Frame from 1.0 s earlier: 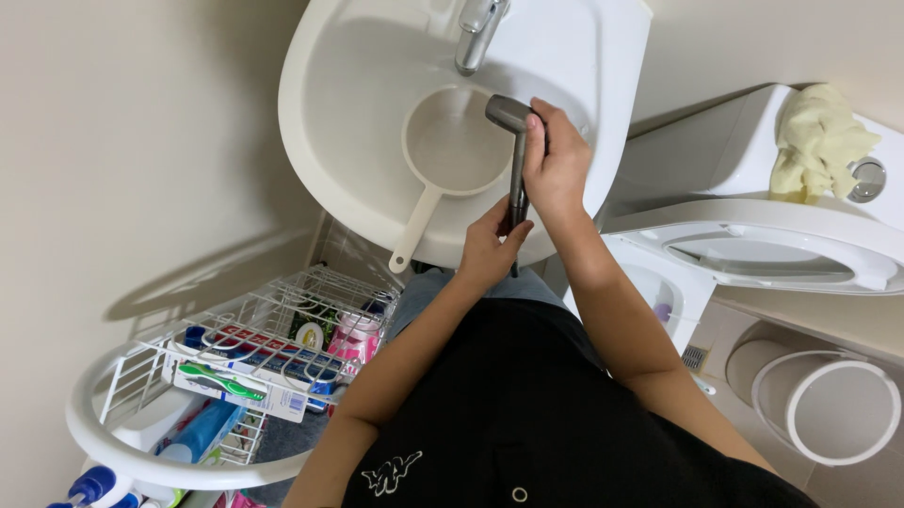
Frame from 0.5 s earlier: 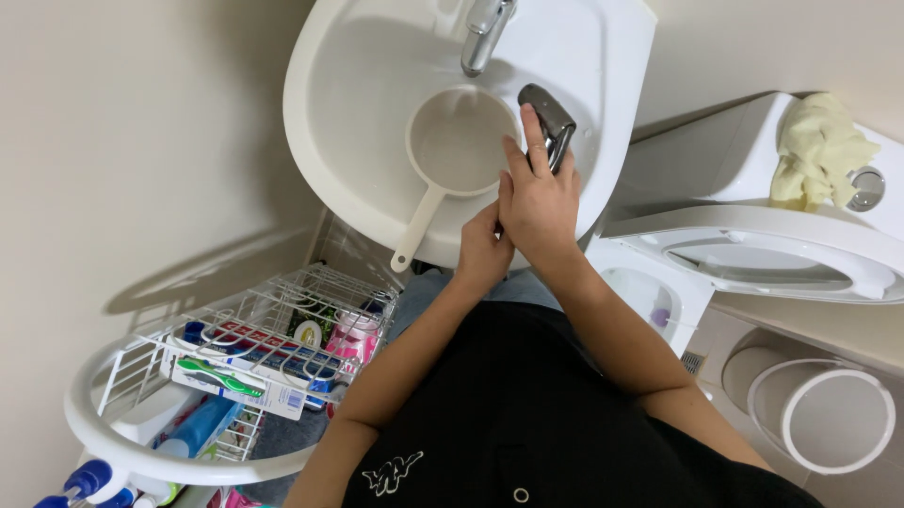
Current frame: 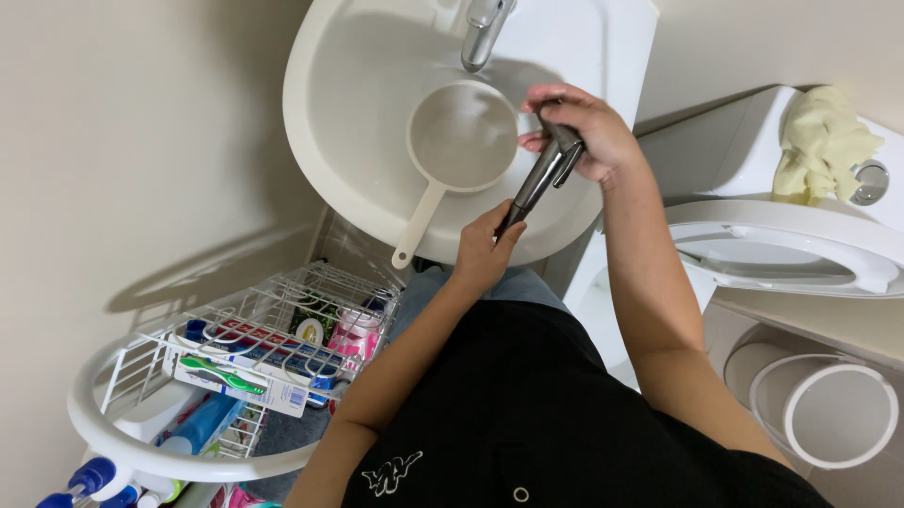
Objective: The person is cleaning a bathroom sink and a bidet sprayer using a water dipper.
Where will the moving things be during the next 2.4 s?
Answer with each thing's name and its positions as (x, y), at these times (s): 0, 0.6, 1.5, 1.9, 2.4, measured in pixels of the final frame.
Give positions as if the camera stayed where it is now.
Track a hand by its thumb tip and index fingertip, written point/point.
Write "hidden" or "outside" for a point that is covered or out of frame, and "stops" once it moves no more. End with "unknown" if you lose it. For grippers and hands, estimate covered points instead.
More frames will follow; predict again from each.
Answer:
dark chrome bidet sprayer: (547, 164) (517, 145) (532, 146) (523, 141) (500, 155)
left hand: (522, 227)/(519, 202) (521, 211)/(517, 198) (517, 221)/(512, 207) (508, 214)/(502, 197) (509, 225)/(516, 233)
right hand: (549, 112)/(533, 91) (495, 164)/(507, 138) (521, 142)/(530, 131) (510, 148)/(510, 132) (486, 163)/(485, 150)

